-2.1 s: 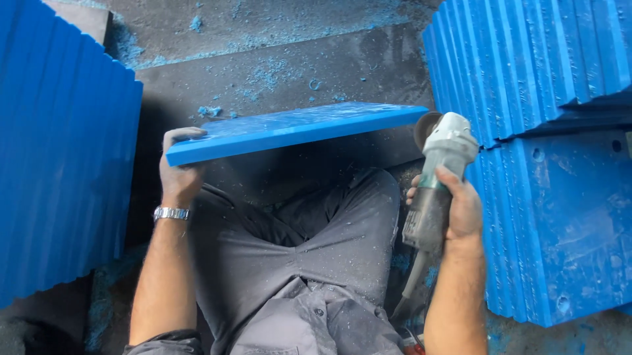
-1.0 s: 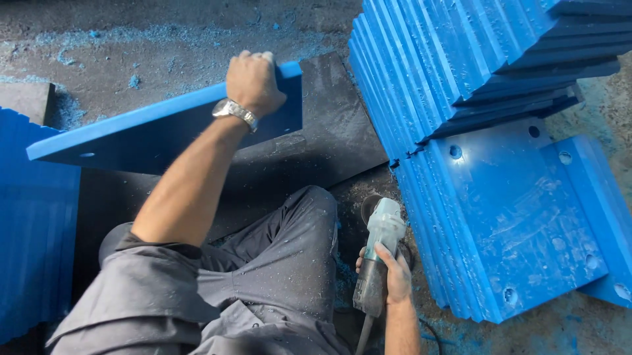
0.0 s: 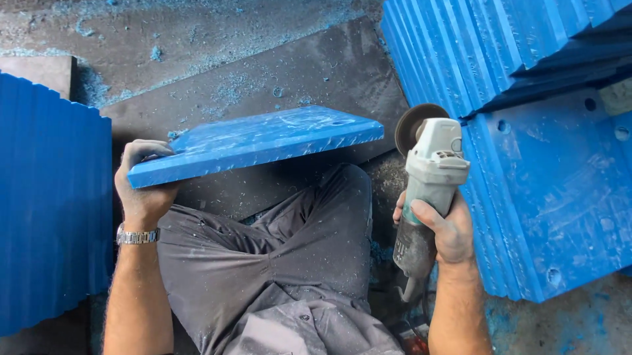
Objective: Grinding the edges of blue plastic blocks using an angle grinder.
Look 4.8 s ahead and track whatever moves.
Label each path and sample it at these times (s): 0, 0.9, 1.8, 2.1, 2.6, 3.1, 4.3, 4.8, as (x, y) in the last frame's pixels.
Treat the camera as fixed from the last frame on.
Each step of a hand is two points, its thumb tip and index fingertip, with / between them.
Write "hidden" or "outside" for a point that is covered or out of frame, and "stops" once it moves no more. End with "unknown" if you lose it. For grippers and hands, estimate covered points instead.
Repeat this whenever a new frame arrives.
angle grinder: (430, 192) (428, 175) (388, 182) (376, 186) (324, 192) (360, 189) (300, 202) (206, 218)
left hand: (197, 171)/(165, 151) (209, 169)/(169, 158) (211, 169)/(169, 157) (213, 170)/(171, 158) (212, 165)/(167, 151) (213, 164)/(168, 150) (218, 158)/(183, 141) (215, 157)/(183, 140)
right hand: (417, 205)/(414, 177) (413, 187)/(415, 160) (371, 197)/(377, 178) (354, 209)/(362, 183) (310, 220)/(321, 186) (341, 205)/(347, 187) (280, 216)/(291, 192) (191, 251)/(201, 209)

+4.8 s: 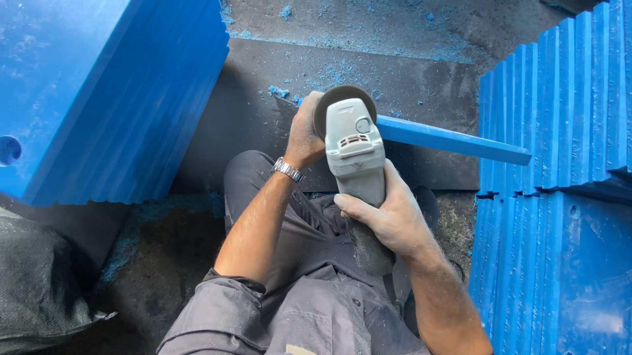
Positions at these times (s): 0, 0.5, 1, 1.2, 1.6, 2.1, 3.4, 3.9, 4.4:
angle grinder: (359, 177) (399, 197) (381, 212) (464, 229) (550, 255) (444, 241) (426, 229) (426, 230) (454, 220)
blue plastic block with holes: (415, 136) (422, 137) (407, 136) (404, 137) (407, 132) (420, 107) (446, 109) (439, 104) hidden
left hand: (349, 129)/(334, 101) (350, 133)/(335, 104) (336, 133)/(328, 110) (329, 131)/(328, 111) (347, 120)/(318, 89) (481, 123)/(516, 100) (487, 111)/(482, 90) (462, 96)/(451, 84) unknown
right hand: (340, 201)/(351, 168) (384, 210)/(389, 187) (381, 215)/(374, 198) (466, 227)/(447, 215) (560, 263)/(544, 240) (426, 255)/(461, 247) (408, 246)/(436, 246) (408, 251)/(434, 251) (429, 225)/(441, 225)

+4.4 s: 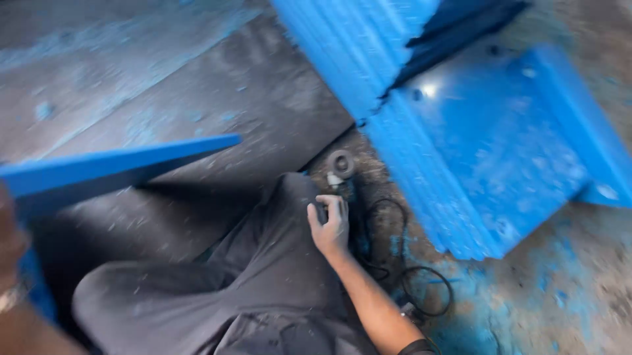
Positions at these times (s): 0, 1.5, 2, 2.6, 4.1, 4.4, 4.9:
right hand: (310, 209)/(319, 201) (181, 205)/(155, 184) outside outside outside (71, 277)/(66, 258) (388, 254)/(400, 246)

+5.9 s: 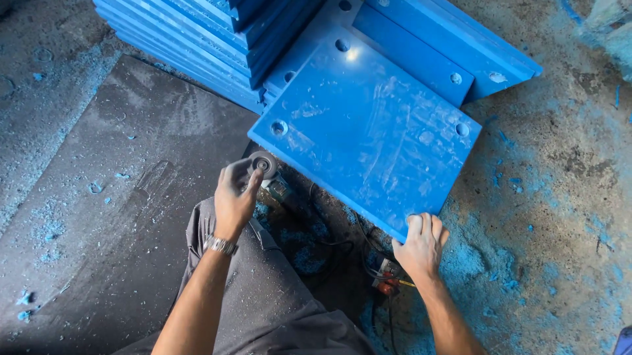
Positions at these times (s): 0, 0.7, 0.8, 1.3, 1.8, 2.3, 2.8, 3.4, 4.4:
blue plastic block with holes: (367, 133) (408, 212) (381, 224) outside (3, 330) (34, 299) (28, 289) (41, 288) (91, 203)
left hand: (261, 172)/(249, 164) (218, 94)/(248, 108) (167, 132)/(195, 136) outside outside outside (77, 274)/(29, 289) (83, 273)/(39, 288) (57, 261)/(10, 274)
right hand: (395, 238)/(409, 221) (512, 263)/(544, 239) (501, 255)/(527, 232) (218, 202)/(183, 188) (149, 194)/(113, 197) (150, 183)/(125, 181) (148, 166)/(119, 169) (154, 164)/(126, 169) (309, 218)/(326, 201)

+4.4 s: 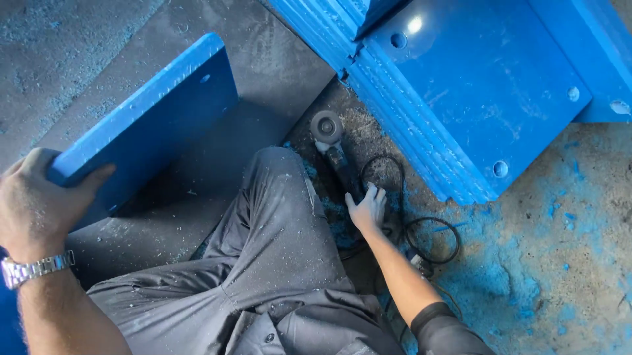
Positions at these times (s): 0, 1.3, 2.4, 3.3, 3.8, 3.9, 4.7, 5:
angle grinder: (339, 160) (333, 142) (323, 128) (303, 150) (332, 133) (336, 140) (246, 188) (280, 158)
blue plastic block with holes: (153, 123) (121, 187) (144, 180) (132, 190) (136, 187) (136, 187) (125, 187) (112, 196)
left hand: (106, 173)/(59, 174) (133, 193)/(96, 188) (147, 202)/(112, 194) (148, 204)/(113, 196) (146, 203)/(113, 196) (147, 205)/(114, 197) (129, 206)/(89, 208) (80, 245)/(21, 258)
right hand: (348, 196)/(371, 183) (346, 174)/(316, 141) (298, 153)/(310, 126) (275, 178)/(288, 151) (302, 153)/(313, 132) (312, 159)/(314, 138) (224, 224)/(233, 192) (251, 188)/(260, 163)

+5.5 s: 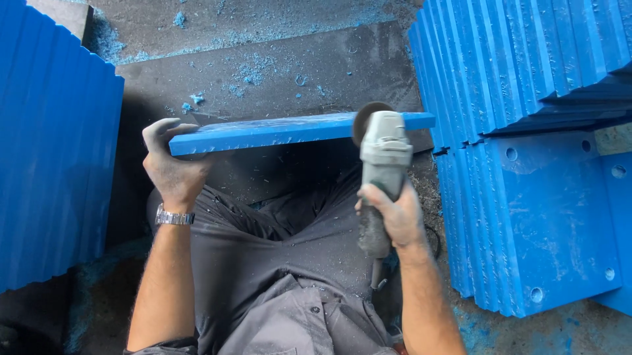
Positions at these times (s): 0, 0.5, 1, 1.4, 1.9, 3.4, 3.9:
angle grinder: (381, 179) (302, 188) (356, 184) (295, 191) (320, 191) (243, 193) (254, 193)
blue plastic block with holes: (296, 130) (304, 132) (304, 130) (309, 131) (306, 130) (308, 133) (311, 133)
left hand: (231, 147)/(182, 123) (227, 149)/(200, 133) (237, 148)/(201, 130) stops
right hand: (365, 188)/(372, 176) (294, 211)/(313, 184) (336, 201)/(347, 183) (280, 214)/(301, 188) (305, 207)/(321, 186) (232, 219)/(252, 190) (239, 216)/(257, 188)

